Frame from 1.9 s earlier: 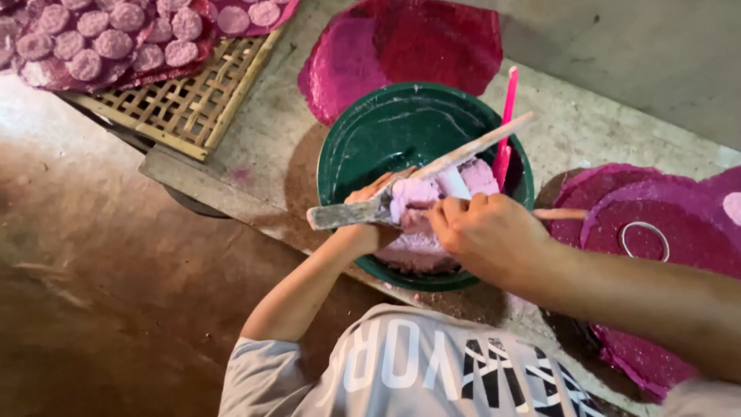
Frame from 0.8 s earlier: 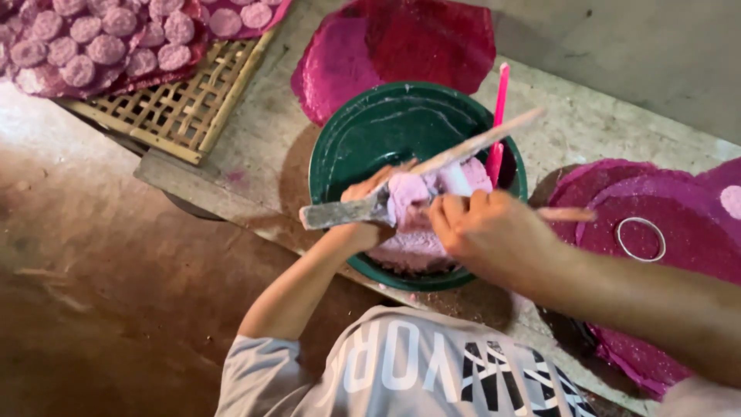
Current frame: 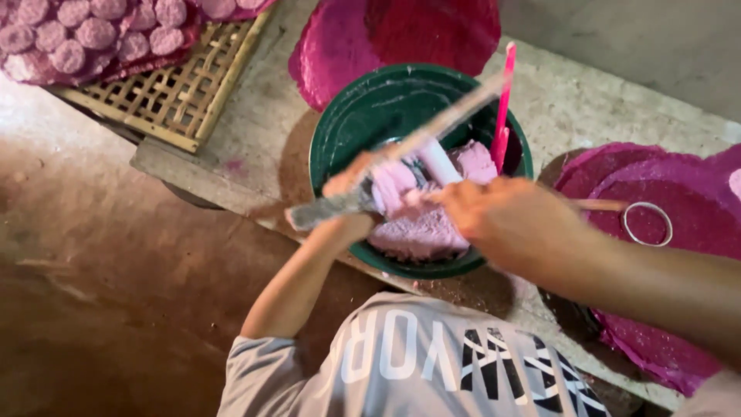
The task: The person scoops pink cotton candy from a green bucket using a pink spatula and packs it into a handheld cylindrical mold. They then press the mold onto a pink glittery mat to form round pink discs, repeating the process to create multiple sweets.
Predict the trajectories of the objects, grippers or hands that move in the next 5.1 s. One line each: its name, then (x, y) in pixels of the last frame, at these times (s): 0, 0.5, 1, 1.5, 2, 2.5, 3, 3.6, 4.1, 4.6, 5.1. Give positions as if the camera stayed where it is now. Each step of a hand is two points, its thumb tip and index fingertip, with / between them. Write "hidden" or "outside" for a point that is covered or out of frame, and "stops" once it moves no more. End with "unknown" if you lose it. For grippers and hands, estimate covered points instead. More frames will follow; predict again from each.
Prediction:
wooden dough press with brass cylinder: (387, 181) (347, 127) (358, 118) (329, 87) (538, 239) (611, 363) (686, 315) outside outside outside (724, 305)
wooden-handled spatula: (509, 202) (427, 210) (438, 201) (456, 204) (445, 215) stops
thin ring mold: (647, 225) (647, 225) (647, 225) (647, 225) (647, 225) (647, 225) (647, 225) (647, 225) (647, 225) (645, 274) (634, 274)
stack of round magenta mesh mats: (662, 253) (662, 253) (662, 253) (662, 253) (662, 253) (662, 253) (662, 253) (626, 254) (664, 258) stops
left hand: (389, 184)/(379, 138) (342, 125)/(324, 91) (367, 140)/(353, 99) (348, 132)/(339, 113) (486, 291)/(510, 258) (577, 366)/(595, 337) (644, 319)/(658, 298) (538, 251)/(525, 214) (601, 282)/(617, 215) (637, 301)/(654, 229) (667, 193)/(685, 196)
right hand: (473, 215)/(450, 192) (437, 231)/(428, 199) (440, 211)/(432, 182) (462, 221)/(456, 192) (655, 225)/(635, 142) (704, 412)/(707, 377) outside/(667, 350) outside/(692, 360) outside/(706, 353) outside/(697, 366) outside/(708, 363)

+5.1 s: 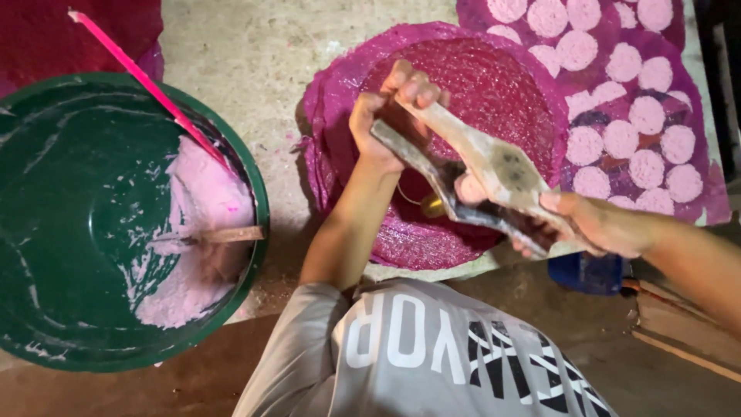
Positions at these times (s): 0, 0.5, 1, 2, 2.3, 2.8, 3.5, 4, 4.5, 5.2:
wooden dough press with brass cylinder: (486, 183) (440, 162) (446, 144) (439, 145) (497, 149) (561, 166) (424, 115) (408, 123) (388, 119) (399, 99)
thin ring mold: (419, 182) (419, 182) (419, 182) (419, 182) (417, 180) (389, 135) (383, 148) stops
left hand: (378, 94)/(395, 89) (331, 85)/(345, 89) (351, 58)/(362, 68) (338, 51)/(366, 60) (415, 187)/(407, 129) (396, 169)/(376, 93) (298, 53)/(338, 64) (297, 73)/(322, 87) (276, 57)/(305, 76) (291, 36)/(321, 53)
right hand: (544, 191)/(510, 225) (484, 174)/(482, 221) (485, 158)/(497, 197) (477, 157)/(473, 182) (556, 198)/(495, 190) (605, 222)/(529, 189) (470, 114)/(478, 166) (441, 119)/(462, 157) (423, 125)/(439, 156) (436, 102)/(452, 132)

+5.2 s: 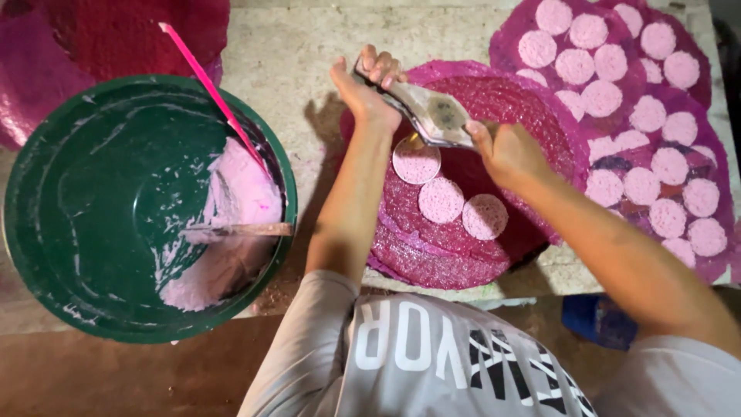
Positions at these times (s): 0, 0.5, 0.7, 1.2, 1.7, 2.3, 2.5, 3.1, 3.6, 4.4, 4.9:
wooden dough press with brass cylinder: (438, 116) (471, 113) (512, 142) (573, 197) (583, 203) (628, 210) (631, 216) (455, 351) (308, 408) (43, 265) (172, 231)
wooden-handled spatula: (241, 231) (241, 231) (241, 231) (241, 231) (241, 231) (241, 231) (241, 231) (241, 231) (241, 231) (239, 216) (219, 242)
thin ring mold: (417, 160) (421, 159) (419, 161) (419, 155) (428, 141) (437, 92) (441, 87) (452, 90) stops
left hand: (344, 54)/(370, 70) (393, 137)/(393, 114) (404, 170)/(418, 138) (408, 184)/(409, 110) (425, 173)/(422, 98) (417, 73)/(413, 72) (420, 65)/(411, 62) (447, 363)/(474, 333) (263, 385)/(276, 371) (81, 259)/(29, 241) (147, 234)/(125, 192)
right hand: (474, 121)/(487, 151) (508, 136)/(494, 162) (537, 177)/(502, 187) (589, 233)/(542, 222) (597, 243)/(551, 230) (635, 251)/(582, 236) (638, 253)/(585, 238) (517, 381)/(534, 312) outside/(390, 391) (253, 217)/(237, 201) (200, 269)/(180, 261)

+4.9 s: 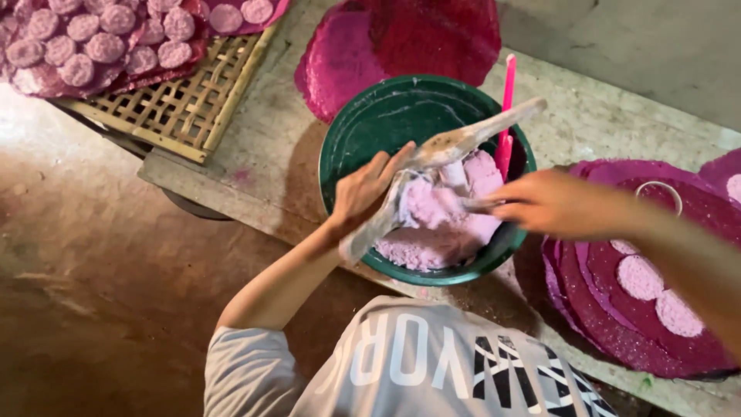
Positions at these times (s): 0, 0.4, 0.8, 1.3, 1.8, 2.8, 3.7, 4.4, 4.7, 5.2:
wooden dough press with brass cylinder: (411, 188) (354, 154) (355, 151) (343, 124) (360, 132) (402, 176) (379, 126) (367, 92) (340, 79) (546, 255)
wooden-handled spatula: (498, 207) (519, 200) (420, 194) (431, 213) (450, 205) (504, 205) (437, 187) (455, 182) (455, 196) (424, 215)
left hand: (389, 181)/(405, 144) (372, 174)/(372, 161) (367, 178)/(364, 152) (360, 142)/(326, 95) (371, 144)/(340, 94) (404, 193)/(404, 139) (388, 139)/(364, 103) (381, 133)/(377, 112) (362, 121)/(354, 99) (497, 295)/(516, 262)
right hand: (484, 218)/(457, 206) (533, 221)/(499, 184) (448, 229)/(426, 191) (444, 230)/(433, 200) (467, 226)/(456, 201) (475, 211)/(459, 193) (449, 209)/(440, 178) (461, 200)/(456, 171) (468, 221)/(461, 193) (586, 247)/(592, 196)

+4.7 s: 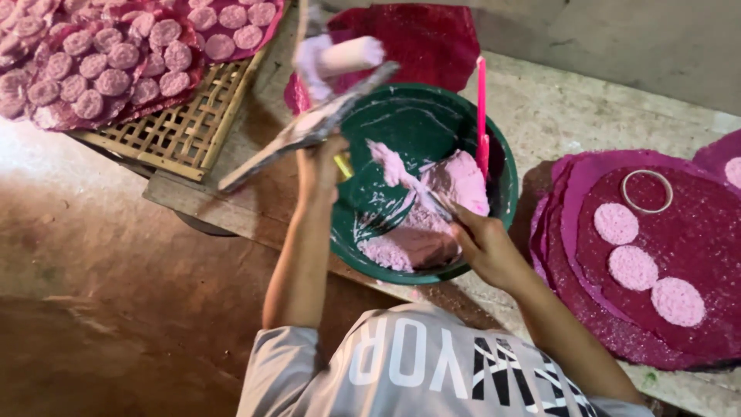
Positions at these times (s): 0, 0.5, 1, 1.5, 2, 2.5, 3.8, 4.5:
wooden dough press with brass cylinder: (317, 104) (529, 257) (621, 332) (708, 319) outside outside outside (667, 297)
wooden-handled spatula: (442, 206) (427, 230) stops
stack of round magenta mesh mats: (646, 257) (646, 257) (646, 257) (630, 252) (605, 268) (605, 261) (614, 260) (664, 241)
left hand: (342, 142)/(332, 122) (486, 301)/(503, 267) (603, 364)/(626, 326) (599, 211)/(609, 167) (532, 247)/(519, 228) (548, 311)/(536, 315) (523, 249)/(525, 245) (574, 202)/(582, 193)
right hand: (455, 230)/(446, 203) (565, 245)/(565, 194) (654, 361)/(674, 319) (717, 376)/(646, 336) outside/(680, 323) outside/(680, 330) outside/(706, 340) outside/(638, 333)

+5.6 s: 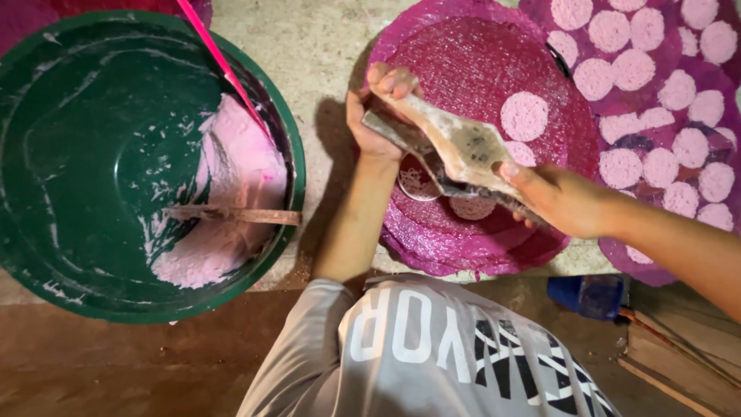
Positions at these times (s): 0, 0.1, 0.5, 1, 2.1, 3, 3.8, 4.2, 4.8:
wooden dough press with brass cylinder: (463, 156) (464, 145) (437, 148) (444, 143) (612, 157) (476, 114) (462, 106) (481, 117) (480, 109)
thin ring mold: (421, 177) (421, 177) (421, 177) (421, 177) (461, 132) (453, 146) stops
left hand: (359, 85)/(372, 86) (359, 72)/(374, 77) (334, 64)/(350, 72) (340, 60)/(364, 65) (451, 163)/(448, 81) (360, 35)/(392, 55) (364, 31)/(388, 52) (389, 45)/(410, 61) (388, 29)/(428, 36)
right hand: (500, 166)/(516, 215) (506, 162)/(515, 202) (477, 170)/(478, 205) (488, 158)/(488, 196) (642, 217)/(567, 183) (520, 121)/(526, 170) (502, 122)/(505, 143) (517, 125)/(526, 156) (519, 124)/(513, 151)

